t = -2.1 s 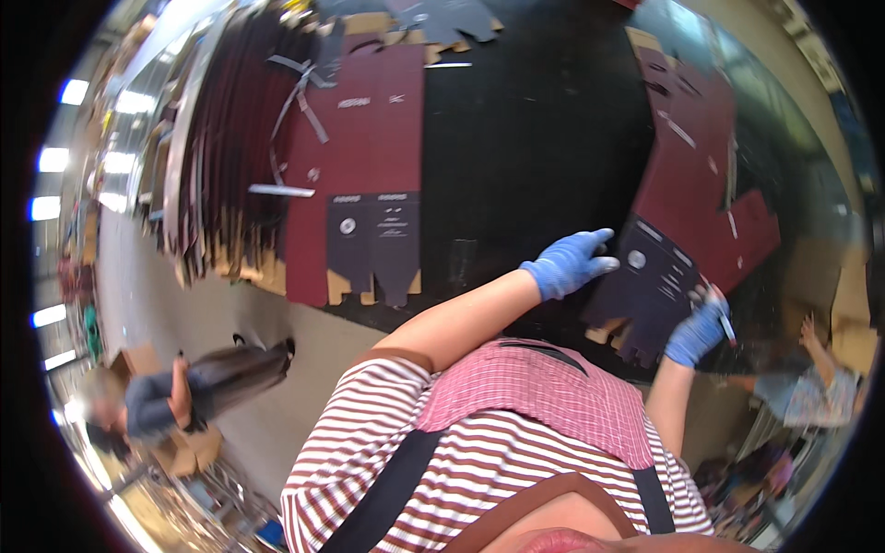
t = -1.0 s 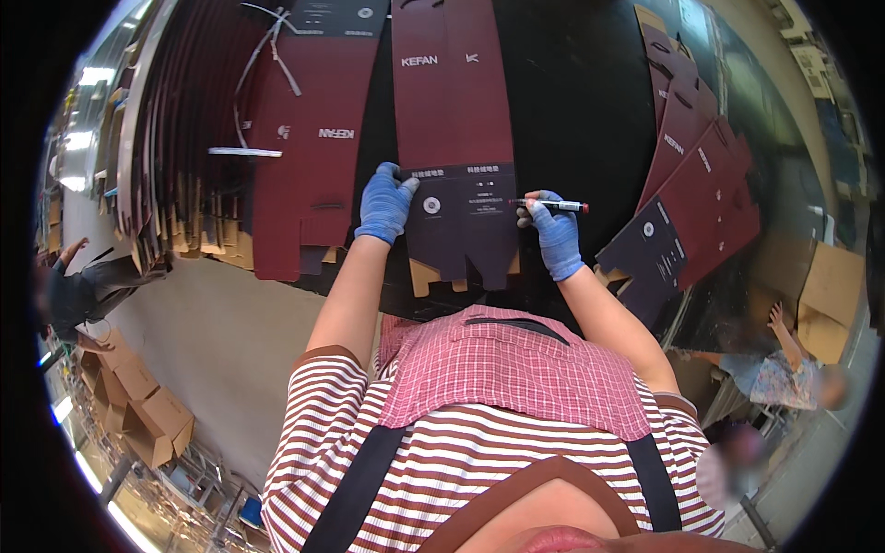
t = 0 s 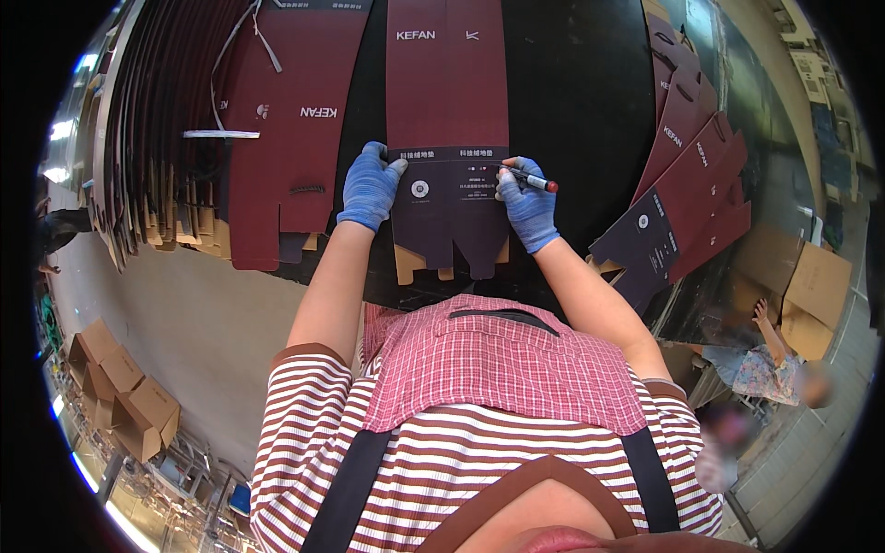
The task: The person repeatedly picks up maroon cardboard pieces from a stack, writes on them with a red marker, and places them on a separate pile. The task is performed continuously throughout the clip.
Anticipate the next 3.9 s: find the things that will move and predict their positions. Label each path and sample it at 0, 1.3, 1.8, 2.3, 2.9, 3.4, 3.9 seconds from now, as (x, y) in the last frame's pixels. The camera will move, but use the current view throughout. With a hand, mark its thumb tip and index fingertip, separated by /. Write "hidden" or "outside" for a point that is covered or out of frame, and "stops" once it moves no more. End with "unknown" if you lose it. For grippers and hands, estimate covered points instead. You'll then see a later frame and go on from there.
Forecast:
red marker pen: (530, 178) (577, 228) (580, 235) (608, 240) (630, 263) (655, 266) (695, 298)
maroon flat cardboard box: (448, 124) (544, 148) (557, 146) (553, 139) (619, 194) (650, 205) (718, 227)
left hand: (402, 163)/(386, 154) (496, 243)/(504, 214) (490, 227)/(500, 199) (469, 174)/(453, 152) (505, 179)/(508, 177) (533, 200)/(532, 190) (590, 175)/(588, 161)
right hand: (500, 173)/(503, 167) (553, 217)/(556, 211) (564, 220)/(568, 215) (596, 226)/(594, 221) (620, 245)/(617, 239) (643, 253)/(640, 245) (687, 274)/(686, 266)

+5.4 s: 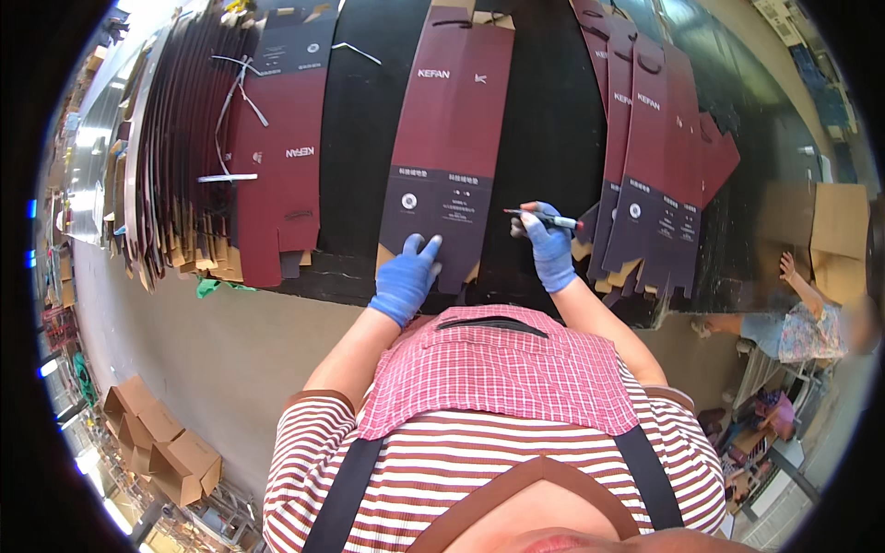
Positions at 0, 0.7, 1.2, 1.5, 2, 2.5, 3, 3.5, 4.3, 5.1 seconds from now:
red marker pen: (550, 218) (510, 207) (520, 207) (519, 211) (572, 195) (481, 200) (479, 201) (486, 205) (698, 279) (503, 238)
maroon flat cardboard box: (449, 145) (448, 151) (447, 150) (445, 154) (398, 153) (410, 160) (413, 161) (402, 151) (657, 164) (673, 189)
maroon flat cardboard box: (281, 149) (281, 149) (281, 149) (281, 149) (281, 149) (281, 149) (281, 149) (281, 149) (281, 149) (298, 138)
left hand: (437, 268)/(438, 238) (466, 265)/(467, 225) (460, 257)/(458, 222) (395, 217)/(385, 210) (460, 229)/(451, 187) (461, 248)/(454, 212) (463, 249)/(457, 214) (360, 211)/(355, 207) (580, 214)/(578, 195) (285, 208)/(254, 194)
right hand: (525, 215)/(524, 207) (484, 204)/(486, 196) (493, 200)/(495, 194) (492, 204)/(491, 198) (548, 182)/(545, 176) (456, 201)/(457, 191) (453, 203)/(454, 194) (461, 204)/(460, 199) (673, 254)/(686, 248) (477, 232)/(475, 226)

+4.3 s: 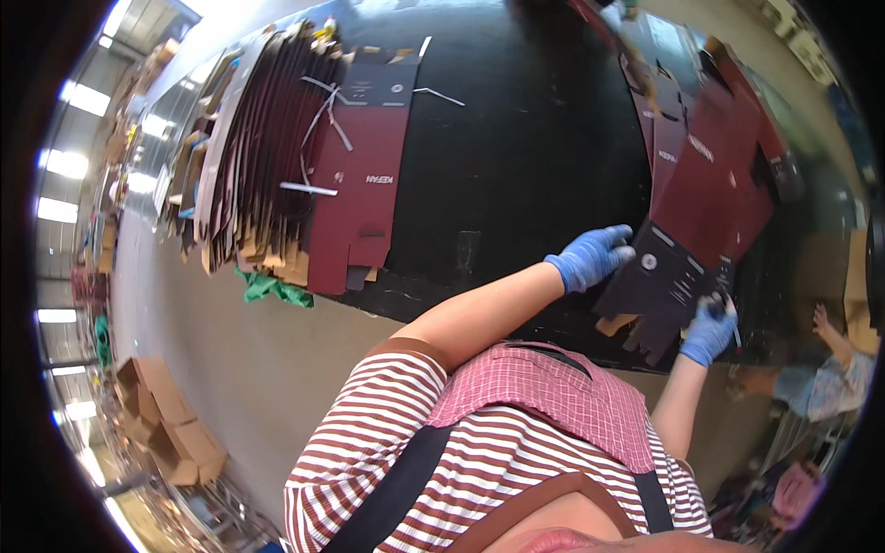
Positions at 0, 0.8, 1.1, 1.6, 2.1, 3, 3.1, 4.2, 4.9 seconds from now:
red marker pen: (730, 324) (556, 273) (554, 271) (581, 257) (580, 219) (603, 179) (594, 166) (548, 122) (575, 184)
maroon flat cardboard box: (696, 214) (711, 237) stops
maroon flat cardboard box: (359, 169) (378, 163) (387, 161) (471, 183) (461, 166) (491, 180) (493, 179) (485, 185) (491, 189)
left hand: (625, 253)/(623, 238) (356, 224)/(327, 207) (355, 222)/(329, 198) (433, 223)/(429, 221) (408, 208)/(407, 199) (462, 284)/(472, 254) (463, 284)/(472, 256) (467, 288)/(474, 261) (436, 193)/(421, 183)
right hand: (708, 300)/(720, 294) (534, 265)/(532, 259) (532, 264)/(530, 258) (559, 247)/(558, 241) (558, 210)/(556, 206) (584, 168)/(583, 163) (572, 156)/(571, 151) (527, 126)/(530, 126) (557, 177)/(553, 175)

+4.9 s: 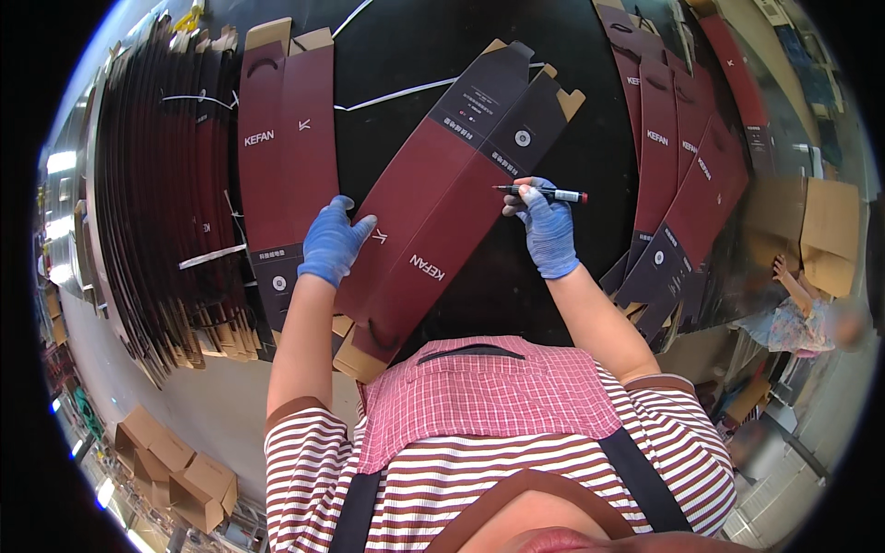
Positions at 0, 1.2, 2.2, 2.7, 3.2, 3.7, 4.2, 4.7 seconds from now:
red marker pen: (550, 194) (549, 191) (502, 153) (572, 194) (722, 301) (515, 247) (478, 251) (480, 249)
maroon flat cardboard box: (440, 207) (414, 111) (412, 123) (468, 127) (637, 200) (636, 216) stops
maroon flat cardboard box: (290, 173) (290, 173) (290, 173) (290, 173) (299, 202) (386, 217) stops
left hand: (367, 217)/(345, 204) (439, 251)/(437, 216) (433, 248)/(432, 219) (444, 213)/(436, 195) (291, 218)/(264, 209) (379, 247)/(339, 215) stops
right hand: (526, 185)/(520, 181) (515, 186)/(513, 176) (472, 151)/(473, 143) (550, 189)/(542, 185) (711, 280)/(707, 272) (482, 251)/(480, 238) (449, 256)/(451, 247) (456, 252)/(458, 244)

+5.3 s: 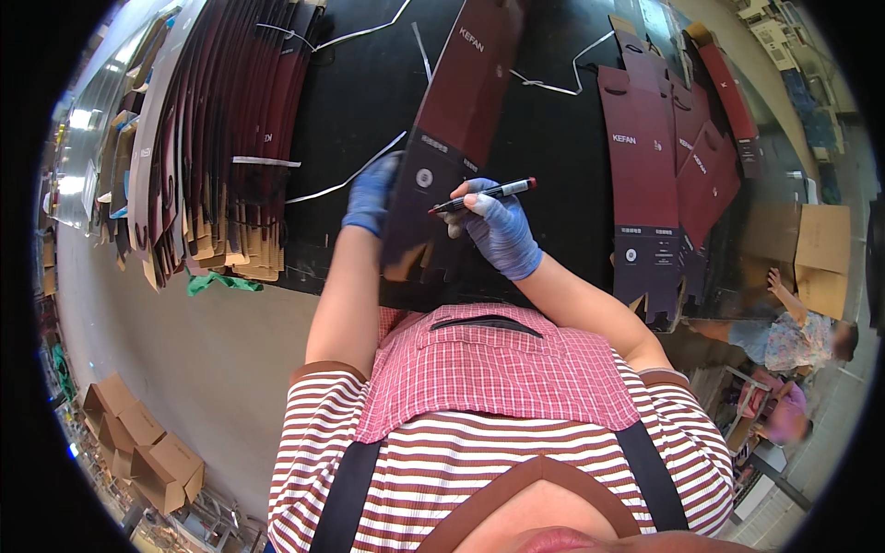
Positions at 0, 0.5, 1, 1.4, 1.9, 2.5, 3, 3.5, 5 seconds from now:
red marker pen: (487, 195) (528, 188) (509, 197) (527, 199) (550, 199) (708, 266) (626, 200) (610, 201) (642, 231)
maroon flat cardboard box: (449, 124) (464, 138) (464, 137) (471, 133) (528, 145) (693, 191) (695, 200) stops
maroon flat cardboard box: hidden hidden hidden hidden hidden (143, 135) (154, 104) (133, 84) (472, 151)
left hand: (390, 161)/(399, 156) (462, 222)/(461, 193) (462, 225)/(459, 196) (451, 208)/(448, 187) (435, 187)/(433, 187) (493, 149)/(489, 134) (170, 182)/(145, 177) (143, 163)/(145, 166) (325, 179)/(327, 164)
right hand: (478, 196)/(463, 194) (501, 184)/(502, 178) (486, 198)/(490, 190) (502, 192)/(502, 191) (534, 188)/(529, 188) (704, 251)/(698, 243) (612, 192)/(610, 186) (593, 193)/(590, 186) (628, 222)/(623, 211)

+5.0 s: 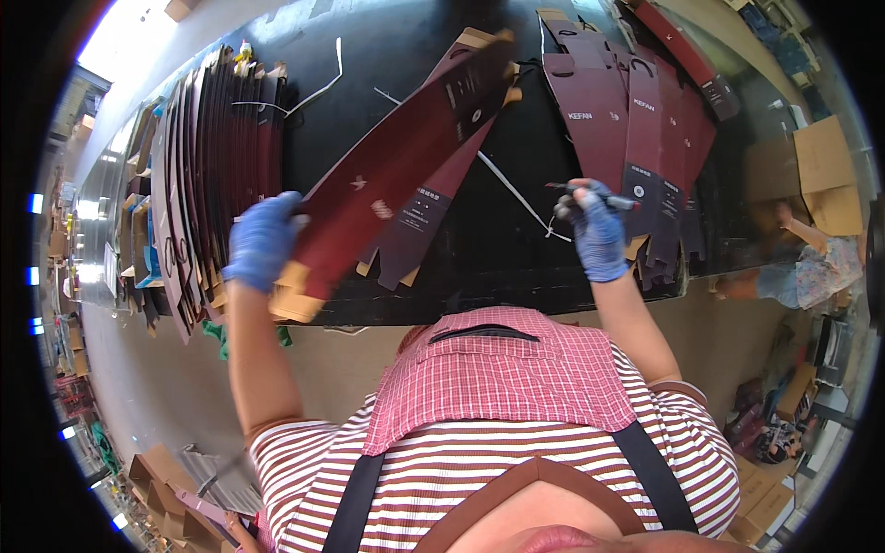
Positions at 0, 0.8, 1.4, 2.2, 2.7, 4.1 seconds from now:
red marker pen: (602, 198) (607, 202) (543, 219) (522, 217) (541, 219) (505, 199)
maroon flat cardboard box: (401, 166) (499, 162) (462, 171) (459, 174) (461, 172) (417, 177)
left hand: (304, 219)/(304, 207) (485, 182)/(499, 174) (481, 262)/(480, 229) (484, 265)/(483, 229) (436, 245)/(422, 221) (469, 251)/(466, 222)
right hand: (584, 193)/(578, 184) (589, 195)/(587, 190) (518, 217)/(517, 213) (504, 218)/(505, 212) (522, 213)/(520, 211) (482, 202)/(482, 198)

